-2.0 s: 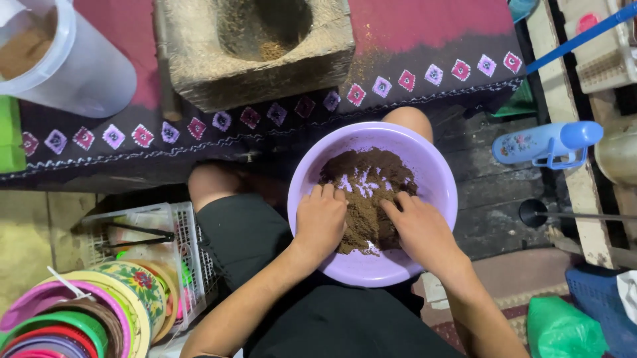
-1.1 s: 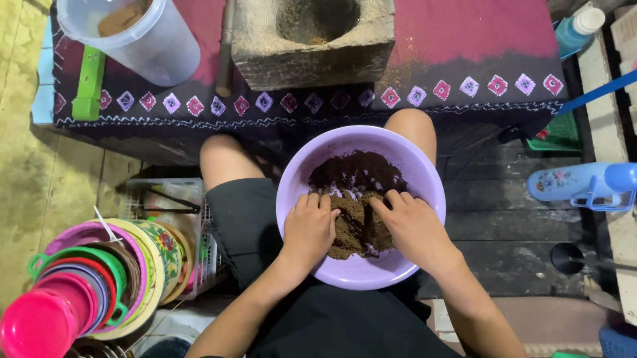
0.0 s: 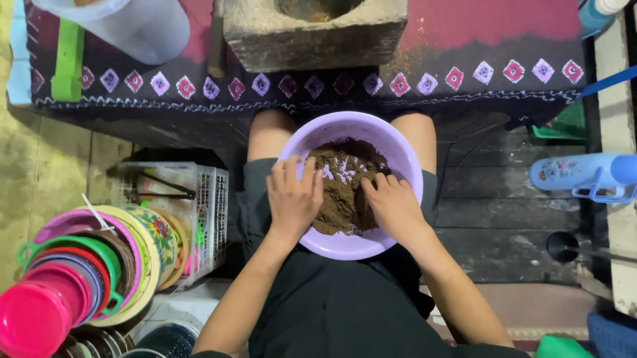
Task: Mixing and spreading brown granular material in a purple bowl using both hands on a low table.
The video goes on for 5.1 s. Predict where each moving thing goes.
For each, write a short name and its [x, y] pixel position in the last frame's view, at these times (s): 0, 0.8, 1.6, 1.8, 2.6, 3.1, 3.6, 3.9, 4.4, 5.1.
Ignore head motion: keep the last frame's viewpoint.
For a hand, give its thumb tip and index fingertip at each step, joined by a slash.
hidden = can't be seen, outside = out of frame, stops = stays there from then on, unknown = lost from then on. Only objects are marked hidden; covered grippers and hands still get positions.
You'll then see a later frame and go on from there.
purple plastic bowl: [349, 185] [337, 155] stops
brown granular material: [344, 187] [332, 163] [332, 155] [332, 156] [329, 152] [328, 152] [330, 155] stops
left hand: [319, 170]/[309, 158] [288, 138]/[289, 127] [321, 189]/[323, 156] [313, 183]/[320, 163] [314, 161]/[312, 154] [298, 171]/[316, 152] [297, 170]/[313, 142] [312, 159]/[309, 148] [321, 196]/[319, 151] [306, 183]/[312, 167]
right hand: [380, 202]/[368, 185] [369, 183]/[360, 163] [353, 186]/[343, 164] [356, 178]/[352, 171] [351, 165]/[350, 161] [350, 169]/[348, 157] [358, 178]/[353, 168] [355, 175]/[354, 170] [339, 194]/[329, 158] [351, 174]/[347, 171]

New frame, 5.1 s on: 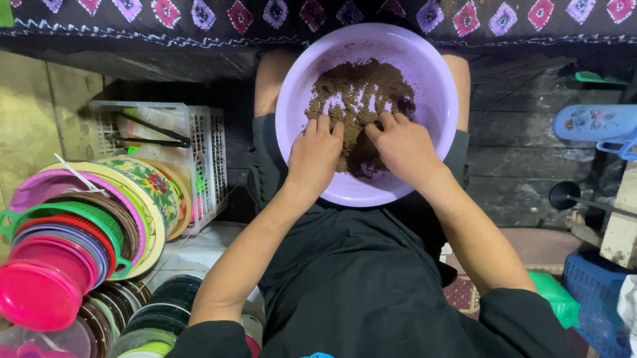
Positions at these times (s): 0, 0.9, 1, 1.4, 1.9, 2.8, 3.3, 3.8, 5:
left hand: [327, 149]/[335, 130] [332, 144]/[333, 134] [330, 142]/[332, 133] [334, 133]/[336, 120] [346, 129]/[337, 130] [330, 130]/[337, 122] [346, 130]/[332, 128] [352, 145]/[343, 124] [337, 149]/[344, 127]
right hand: [381, 139]/[376, 135] [386, 141]/[381, 123] [387, 140]/[383, 126] [390, 134]/[384, 130] [388, 131]/[385, 132] [379, 124]/[379, 127] [424, 17]/[403, 33] outside [379, 143]/[372, 120]

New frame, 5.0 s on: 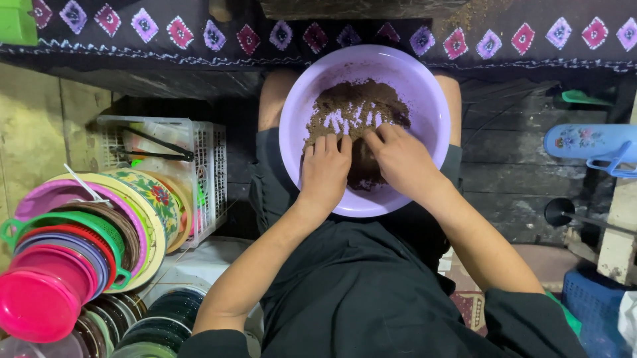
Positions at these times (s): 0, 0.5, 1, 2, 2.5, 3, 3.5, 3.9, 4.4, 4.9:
left hand: [336, 162]/[343, 142] [334, 164]/[340, 153] [338, 151]/[338, 142] [337, 135]/[336, 132] [349, 145]/[338, 136] [347, 141]/[335, 132] [358, 147]/[351, 138] [354, 158]/[355, 151] [356, 143]/[341, 146] [345, 138]/[340, 138]
right hand: [376, 157]/[369, 135] [384, 152]/[381, 148] [386, 144]/[387, 142] [383, 149]/[387, 142] [382, 154]/[387, 154] [385, 154]/[386, 150] [388, 130]/[394, 133] [384, 160]/[387, 150] [387, 155]/[391, 150] [382, 143]/[390, 144]

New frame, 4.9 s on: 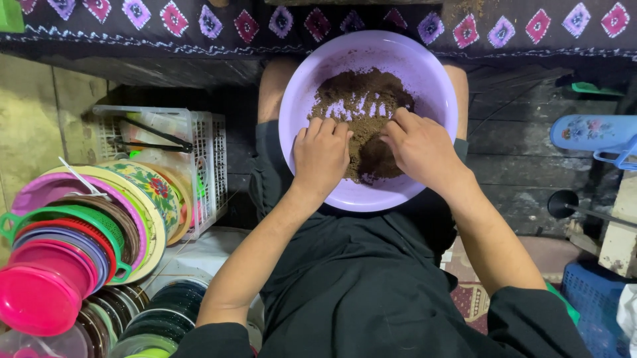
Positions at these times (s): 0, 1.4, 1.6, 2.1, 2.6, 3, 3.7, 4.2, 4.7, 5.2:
left hand: [349, 133]/[344, 132] [340, 111]/[344, 107] [340, 110]/[343, 109] [337, 114]/[340, 107] [335, 117]/[341, 103] [366, 57]/[357, 71] [406, 36]/[388, 37] [350, 105]/[353, 110] [349, 108]/[353, 108] outside
right hand: [387, 138]/[396, 138] [390, 137]/[399, 144] [387, 135]/[394, 141] [386, 68]/[388, 70] outside [402, 96]/[399, 83] [394, 132]/[392, 119] [392, 130]/[390, 114] [396, 134]/[393, 121] [395, 139]/[391, 122]

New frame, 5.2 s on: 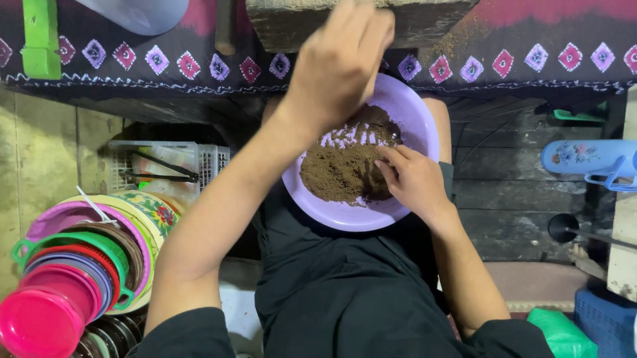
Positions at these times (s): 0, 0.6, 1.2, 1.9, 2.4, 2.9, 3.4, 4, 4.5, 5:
left hand: [385, 30]/[379, 33] [348, 121]/[345, 119] [336, 148]/[343, 138] [335, 145]/[337, 143] [333, 155]/[340, 142] [342, 145]/[345, 143] [340, 148]/[345, 144] [339, 150]/[344, 148] [335, 146]/[342, 142] [326, 144]/[335, 126]
right hand: [381, 163]/[377, 147] [377, 168]/[376, 154] [366, 155]/[363, 146] [375, 156]/[379, 153] [384, 147]/[384, 144] [377, 161]/[377, 160] [382, 153]/[384, 152] [376, 153]/[377, 154] [400, 40]/[384, 52] unknown

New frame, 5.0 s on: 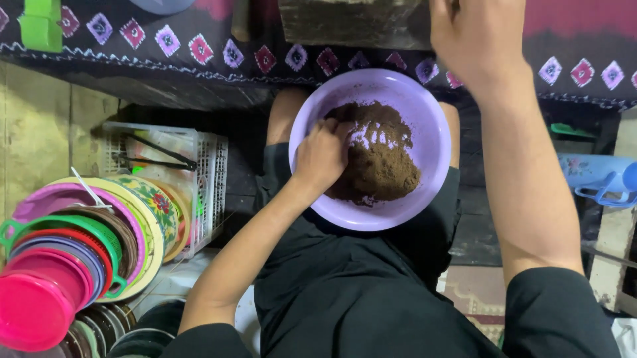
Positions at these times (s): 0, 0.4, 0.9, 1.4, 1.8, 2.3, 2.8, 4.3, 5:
left hand: [339, 142]/[349, 124] [343, 136]/[345, 125] [341, 141]/[341, 129] [337, 141]/[341, 134] [343, 125]/[340, 124] [347, 130]/[343, 125] [345, 139]/[346, 130] [331, 157]/[331, 156] [349, 156]/[335, 153]

